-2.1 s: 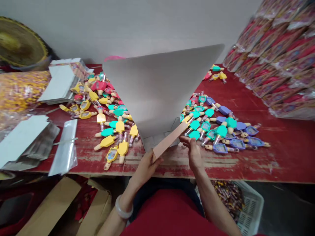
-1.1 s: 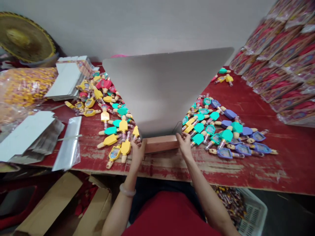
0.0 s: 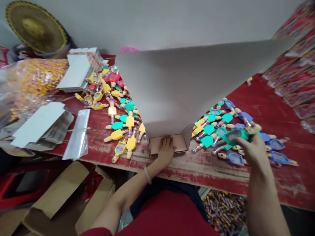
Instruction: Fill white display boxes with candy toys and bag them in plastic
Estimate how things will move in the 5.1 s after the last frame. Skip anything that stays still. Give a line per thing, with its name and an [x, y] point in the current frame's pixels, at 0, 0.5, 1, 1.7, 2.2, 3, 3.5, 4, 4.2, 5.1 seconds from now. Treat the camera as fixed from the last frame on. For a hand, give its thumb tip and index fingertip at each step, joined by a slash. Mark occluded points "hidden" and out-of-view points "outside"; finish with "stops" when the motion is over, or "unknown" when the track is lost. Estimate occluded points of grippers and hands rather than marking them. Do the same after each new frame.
white display box with printed lid: [170, 108] [180, 108] [176, 108] [172, 109] [173, 107] [173, 110] [171, 107] [178, 103] [176, 104] [154, 112]
brown cardboard insert: [170, 144] [180, 142] [177, 141] [173, 143] [172, 142] [174, 145] [173, 144] [173, 143] [173, 143] [164, 147]
green candy toy: [236, 136] [155, 143] [154, 138] [166, 133] [160, 132] hidden hidden hidden hidden [147, 144]
green candy toy: [254, 133] [254, 133] [254, 133] [258, 133] [253, 139] [159, 139] [159, 139] [160, 139] [160, 139] [148, 149]
green candy toy: [207, 141] [207, 141] [207, 141] [207, 141] [207, 141] [207, 141] [204, 150] [169, 156] [162, 156] [150, 160]
yellow candy toy: hidden hidden hidden hidden hidden [199, 130] [199, 130] [199, 130] [199, 130] [199, 123]
left hand: [175, 147]/[173, 138] [173, 147]/[176, 144] [171, 149]/[173, 151] [159, 125]/[156, 125] [160, 126]/[158, 127] [160, 126]/[160, 125] [159, 126]/[159, 125] [160, 127]/[160, 129] [160, 127]/[160, 129] [145, 136]/[144, 134]
right hand: [232, 134]/[236, 132] [165, 146]/[160, 142] [163, 138]/[156, 132] [237, 125]/[241, 124] [207, 145]/[205, 137] [169, 140]/[169, 131] [214, 149]/[213, 150] [175, 162]/[173, 159] [166, 159]/[169, 158] [195, 137]/[193, 136]

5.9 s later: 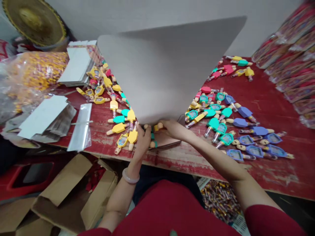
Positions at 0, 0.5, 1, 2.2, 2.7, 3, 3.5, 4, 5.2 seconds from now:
white display box with printed lid: [160, 98] [160, 98] [160, 104] [163, 102] [162, 103] [162, 101] [162, 100] [163, 99] [145, 104]
brown cardboard insert: [165, 139] [167, 139] [168, 137] hidden [169, 137] [168, 137] [168, 138] hidden [165, 133]
green candy toy: [150, 128] [149, 127] [149, 127] [150, 126] [148, 126] [149, 127] [149, 126] [149, 126] [141, 128]
green candy toy: [152, 136] [152, 134] [152, 134] [152, 133] [151, 133] [151, 133] hidden hidden [145, 134]
green candy toy: [155, 144] [154, 142] [154, 141] hidden [153, 141] [152, 140] hidden hidden [148, 141]
yellow candy toy: [157, 127] [156, 127] [159, 128] [157, 125] [158, 125] [158, 125] [158, 126] [157, 125] [151, 125]
yellow candy toy: [200, 117] [200, 117] [199, 118] [157, 133] [159, 132] [159, 131] [159, 132] [158, 131] [152, 131]
yellow candy toy: hidden hidden hidden hidden [189, 114] [185, 125] [174, 155] [159, 139] [156, 137]
left hand: [149, 126]/[143, 121] [152, 127]/[140, 118] [148, 129]/[140, 120] [149, 128]/[138, 116] [150, 126]/[138, 116] [150, 127]/[139, 117] [150, 127]/[139, 118] [149, 127]/[141, 118] [142, 128]/[132, 123]
right hand: [161, 131]/[160, 129] [158, 131]/[157, 129] [203, 121]/[199, 115] [157, 135]/[154, 130] [188, 114]/[189, 111] unknown

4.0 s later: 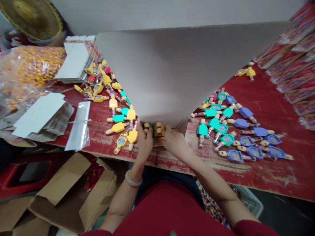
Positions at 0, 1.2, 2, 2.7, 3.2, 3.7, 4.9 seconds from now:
white display box with printed lid: [165, 98] [146, 103] [145, 101] [139, 96] [145, 99] [143, 102] [138, 102]
green candy toy: [150, 126] [142, 128] stops
yellow candy toy: [159, 125] [151, 125] [151, 125] [149, 122] [150, 124] stops
yellow candy toy: [159, 132] [154, 131] stops
yellow candy toy: [160, 140] [157, 138] [157, 138] [155, 134] [157, 136] stops
red candy toy: hidden [206, 124] [163, 127] [158, 122] [161, 123] stops
red candy toy: hidden hidden [203, 118] [203, 118] [187, 127] [171, 135] [165, 126]
left hand: [150, 127]/[141, 117] [143, 128]/[133, 123] [142, 128]/[134, 124] [141, 126]/[132, 122] [142, 127]/[134, 125] stops
right hand: [161, 138]/[164, 132] [212, 130]/[209, 119] [164, 126]/[167, 122] [156, 120]/[156, 118] unknown

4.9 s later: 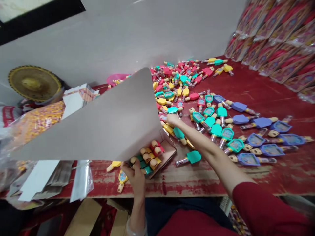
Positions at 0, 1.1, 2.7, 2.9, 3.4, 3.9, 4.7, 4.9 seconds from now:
white display box with printed lid: [128, 134] [135, 131] [128, 132] [122, 141] [121, 145] [131, 130] [135, 132] [134, 131]
red candy toy: [164, 119] [171, 163] [163, 139] stops
red candy toy: [194, 96] [194, 96] [194, 96] [194, 96] [192, 93] [192, 133] [172, 145] [169, 146]
right hand: [167, 119]/[170, 119] [184, 170]/[172, 171] [170, 129]/[162, 128] [191, 98]/[192, 92] [195, 96]/[190, 88] [188, 140]/[187, 134] [179, 144]/[172, 143] [177, 145]/[171, 147]

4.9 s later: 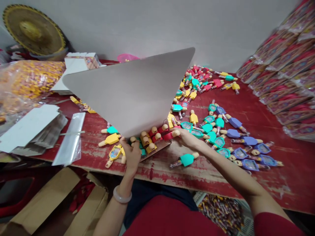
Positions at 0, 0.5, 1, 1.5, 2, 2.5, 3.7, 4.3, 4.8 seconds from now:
white display box with printed lid: [140, 113] [141, 110] [141, 115] [140, 114] [140, 112] [142, 110] [140, 111] [141, 112] [147, 102]
green candy toy: [136, 140] [137, 138] [137, 141] [137, 139] [135, 139] [137, 139] [137, 139] [137, 140] [137, 127]
green candy toy: [140, 146] [141, 144] [141, 147] [141, 146] [139, 145] [141, 144] [141, 145] [142, 146] [138, 135]
green candy toy: [143, 152] [144, 150] [144, 153] [144, 152] [142, 151] [144, 150] [143, 152] [143, 152] [139, 142]
yellow candy toy: [145, 135] [145, 134] [146, 136] [146, 135] [144, 134] [146, 133] [145, 135] [145, 135] [146, 125]
yellow candy toy: [147, 141] [147, 139] [148, 141] [148, 141] [146, 139] [148, 139] [148, 140] [148, 141] [146, 132]
yellow candy toy: [151, 148] [152, 146] [152, 149] [152, 148] [151, 146] [152, 146] [151, 148] [151, 148] [147, 140]
red candy toy: [154, 132] [154, 130] [154, 132] [155, 131] [153, 130] [155, 130] [154, 132] [154, 132] [156, 125]
red candy toy: [157, 138] [157, 136] [157, 138] [157, 137] [155, 136] [158, 136] [157, 138] [157, 137] [156, 131]
red candy toy: [168, 136] [166, 132] [166, 135] [167, 134] [163, 132] [166, 132] [166, 134] [167, 132] hidden
red candy toy: [176, 128] [177, 130] [179, 132] [174, 145] [166, 134] [170, 138] [169, 140] [172, 137] hidden
purple candy toy: hidden hidden hidden hidden hidden hidden [165, 150] [161, 144] [158, 138]
left hand: [137, 140]/[129, 138] [137, 140]/[128, 138] [137, 140]/[129, 138] [138, 140]/[130, 137] [138, 139]/[129, 137] [138, 139]/[128, 137] [138, 140]/[130, 137] [138, 140]/[131, 137] [140, 126]/[132, 124]
right hand: [176, 138]/[170, 138] [170, 135]/[167, 129] [183, 136]/[183, 129] [171, 146]/[176, 148] [164, 138]/[166, 125] [190, 136]/[188, 129] [166, 153]/[167, 151] [159, 141]/[160, 138] unknown

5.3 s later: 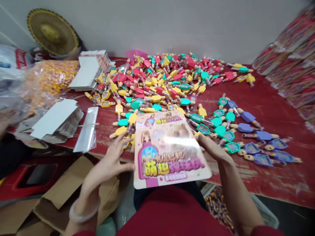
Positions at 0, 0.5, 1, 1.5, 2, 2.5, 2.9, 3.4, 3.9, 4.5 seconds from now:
white display box with printed lid: [166, 141] [159, 124] [160, 122] [158, 124] [157, 134] [180, 137] [186, 142] stops
clear plastic bag: hidden hidden hidden hidden hidden [77, 132] [84, 129] [129, 140] [179, 127] [173, 119]
left hand: [137, 162]/[133, 140] [140, 138]/[140, 139] [140, 139]/[139, 137] [156, 122]/[155, 112] [157, 132]/[149, 124] [150, 147]/[153, 146] [85, 134]/[87, 136] [145, 105]/[143, 117] [159, 136]/[164, 134] [154, 104]/[146, 106]
right hand: [191, 132]/[185, 135] [179, 133]/[178, 132] [177, 136]/[177, 135] [188, 127]/[185, 125] [159, 114]/[165, 104] [150, 136]/[153, 134] [149, 135]/[151, 132] [153, 122]/[150, 106] [193, 113]/[191, 101] [182, 103]/[193, 102]

